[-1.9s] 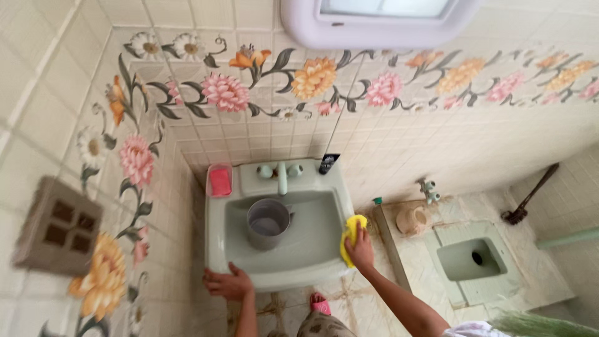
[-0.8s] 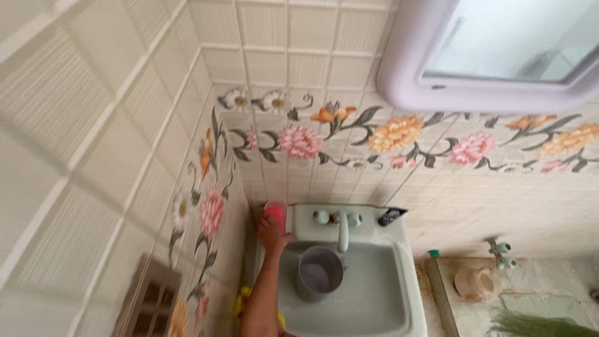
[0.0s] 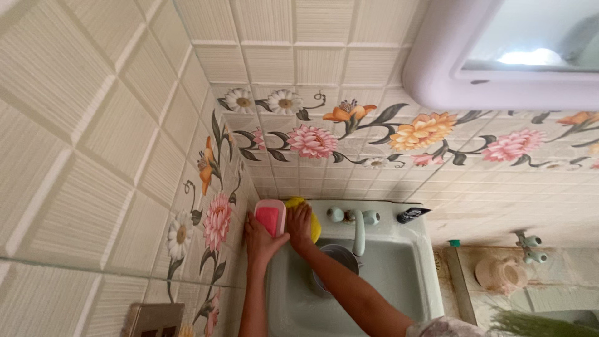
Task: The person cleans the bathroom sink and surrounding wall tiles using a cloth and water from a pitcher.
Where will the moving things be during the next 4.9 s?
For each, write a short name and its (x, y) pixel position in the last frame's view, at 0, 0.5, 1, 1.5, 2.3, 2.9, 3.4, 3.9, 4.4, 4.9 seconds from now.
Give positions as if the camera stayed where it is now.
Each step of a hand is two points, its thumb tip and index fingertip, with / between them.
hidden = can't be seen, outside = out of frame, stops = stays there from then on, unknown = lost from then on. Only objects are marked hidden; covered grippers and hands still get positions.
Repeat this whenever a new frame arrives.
yellow cloth: (304, 217) (310, 212) (314, 215) (290, 264) outside (292, 330) outside (291, 282) (292, 267) outside
soap dish with pink soap: (270, 218) (272, 226) (268, 218) (283, 206) (287, 212) stops
left hand: (288, 234)/(248, 211) (290, 241)/(251, 215) (287, 234)/(250, 213) (298, 219)/(267, 201) (286, 327)/(261, 306) outside outside/(281, 332) outside/(281, 334) outside/(274, 323) outside
right hand: (286, 227)/(291, 207) (293, 211)/(299, 197) (300, 215)/(311, 199) (267, 267)/(267, 248) outside outside/(282, 325) outside/(401, 330) (278, 269)/(296, 253) (284, 259)/(293, 242) outside

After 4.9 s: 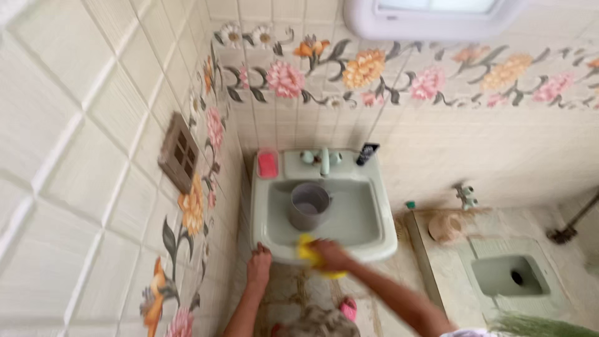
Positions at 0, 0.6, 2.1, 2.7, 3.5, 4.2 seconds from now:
yellow cloth: (315, 254) (275, 238) (384, 223) (383, 176) (383, 166) (383, 158)
left hand: (261, 254)/(262, 243) (264, 256)/(255, 242) (341, 255)/(341, 230) (352, 251)/(355, 226) stops
right hand: (314, 269)/(306, 242) (277, 251)/(271, 233) (372, 220)/(396, 210) (378, 177)/(392, 167) (382, 158)/(390, 156) (378, 156)/(385, 143)

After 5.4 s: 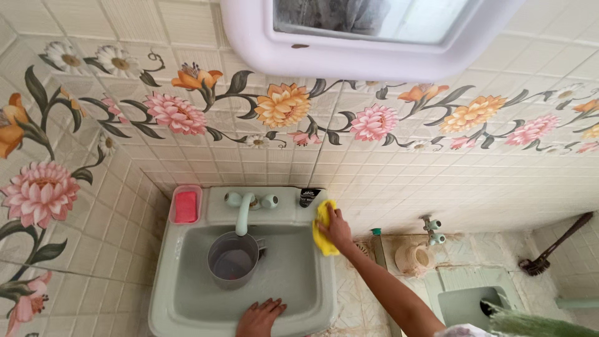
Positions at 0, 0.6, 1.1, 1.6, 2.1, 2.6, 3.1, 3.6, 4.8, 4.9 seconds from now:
yellow cloth: (325, 227) (326, 260) (320, 235) (322, 290) (287, 282) (249, 302) (306, 321) (230, 307) (221, 251) (239, 248)
grey plastic pitcher: (233, 259) (233, 259) (233, 259) (233, 259) (233, 259) (233, 259) (233, 259) (198, 256) (154, 261) (154, 254)
left hand: (285, 328)/(282, 304) (287, 335)/(282, 304) outside/(282, 305) outside/(283, 301) outside/(269, 320) outside/(193, 303) (218, 327)/(216, 289) (188, 295)/(194, 291) (153, 292)/(157, 287) (155, 291)/(159, 289)
right hand: (315, 218)/(329, 197) (315, 253)/(331, 230) (312, 236)/(320, 216) (322, 287)/(315, 267) (275, 296)/(271, 273) (228, 309)/(241, 285) (287, 332)/(290, 308) (222, 310)/(227, 291) (228, 269)/(218, 250) (256, 252)/(244, 234)

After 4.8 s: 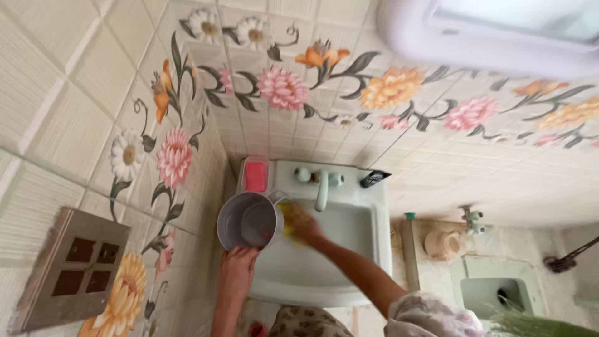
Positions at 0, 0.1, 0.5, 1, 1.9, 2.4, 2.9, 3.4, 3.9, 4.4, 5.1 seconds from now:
yellow cloth: (292, 219) (310, 219) (333, 214) (328, 193) (331, 216) (349, 241) (314, 277) (260, 267) (371, 290) (233, 260) (300, 295)
grey plastic pitcher: (248, 223) (248, 216) (250, 222) (261, 222) (281, 237) (292, 221) (301, 212) (295, 215) stops
left hand: (254, 252)/(257, 248) (256, 251)/(257, 249) (259, 254)/(260, 252) (266, 252)/(267, 252) (279, 267)/(282, 264) (291, 242)/(295, 240) (297, 238)/(301, 236) (243, 276)/(247, 262) (229, 304)/(226, 279) (214, 329)/(215, 307) outside/(246, 334)
right hand: (297, 236)/(289, 218) (325, 225)/(316, 207) (322, 222)/(313, 218) (332, 205)/(317, 198) (331, 232)/(326, 215) (337, 256)/(332, 240) (313, 291)/(309, 268) (253, 293)/(257, 259) (360, 312)/(355, 284) (216, 283)/(216, 254) (299, 311)/(292, 292)

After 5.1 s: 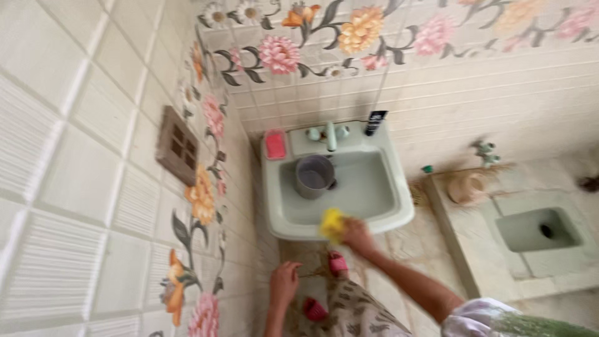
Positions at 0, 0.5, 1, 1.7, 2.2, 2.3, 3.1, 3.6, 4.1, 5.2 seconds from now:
yellow cloth: (333, 225) (307, 227) (364, 220) (398, 166) (403, 173) (407, 189) (404, 181) (397, 155) (393, 136) (406, 216)
left hand: (294, 270)/(298, 264) (294, 276)/(296, 270) (324, 243)/(320, 223) (403, 227)/(385, 201) (400, 225)/(386, 200) (402, 225)/(386, 200) (403, 229)/(384, 202) (397, 223)/(383, 204) (402, 228)/(386, 202) (303, 273)/(303, 247)
right hand: (336, 239)/(326, 223) (306, 243)/(297, 226) (369, 233)/(358, 221) (393, 157)/(401, 147) (391, 171)/(410, 154) (397, 189)/(412, 171) (398, 182)/(399, 164) (392, 150)/(399, 136) (394, 124)/(387, 129) (399, 204)/(425, 210)

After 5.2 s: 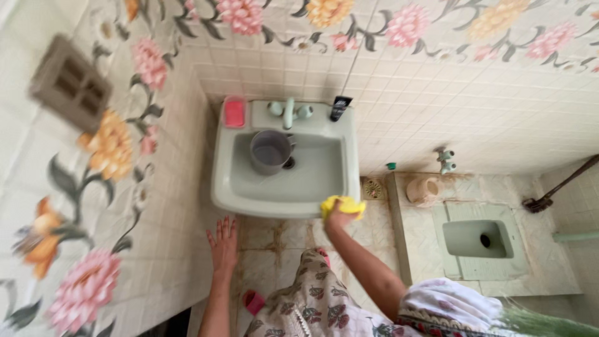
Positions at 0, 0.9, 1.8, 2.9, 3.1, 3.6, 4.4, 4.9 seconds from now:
yellow cloth: (343, 207) (337, 202) (211, 153) (287, 191) (326, 196) (254, 207) (321, 179) (319, 176)
left hand: (230, 246)/(234, 221) (210, 278)/(215, 258) (213, 231)/(213, 216) (218, 270)/(221, 255) (222, 269)/(226, 253) (220, 235)/(224, 212) (244, 215)/(248, 182) (246, 210)/(249, 178)
right hand: (338, 194)/(363, 204) (319, 174)/(315, 177) (206, 140)/(202, 143) (285, 213)/(281, 186) (312, 219)/(306, 187) (259, 229)/(254, 198) (310, 185)/(306, 173) (313, 186)/(306, 177)

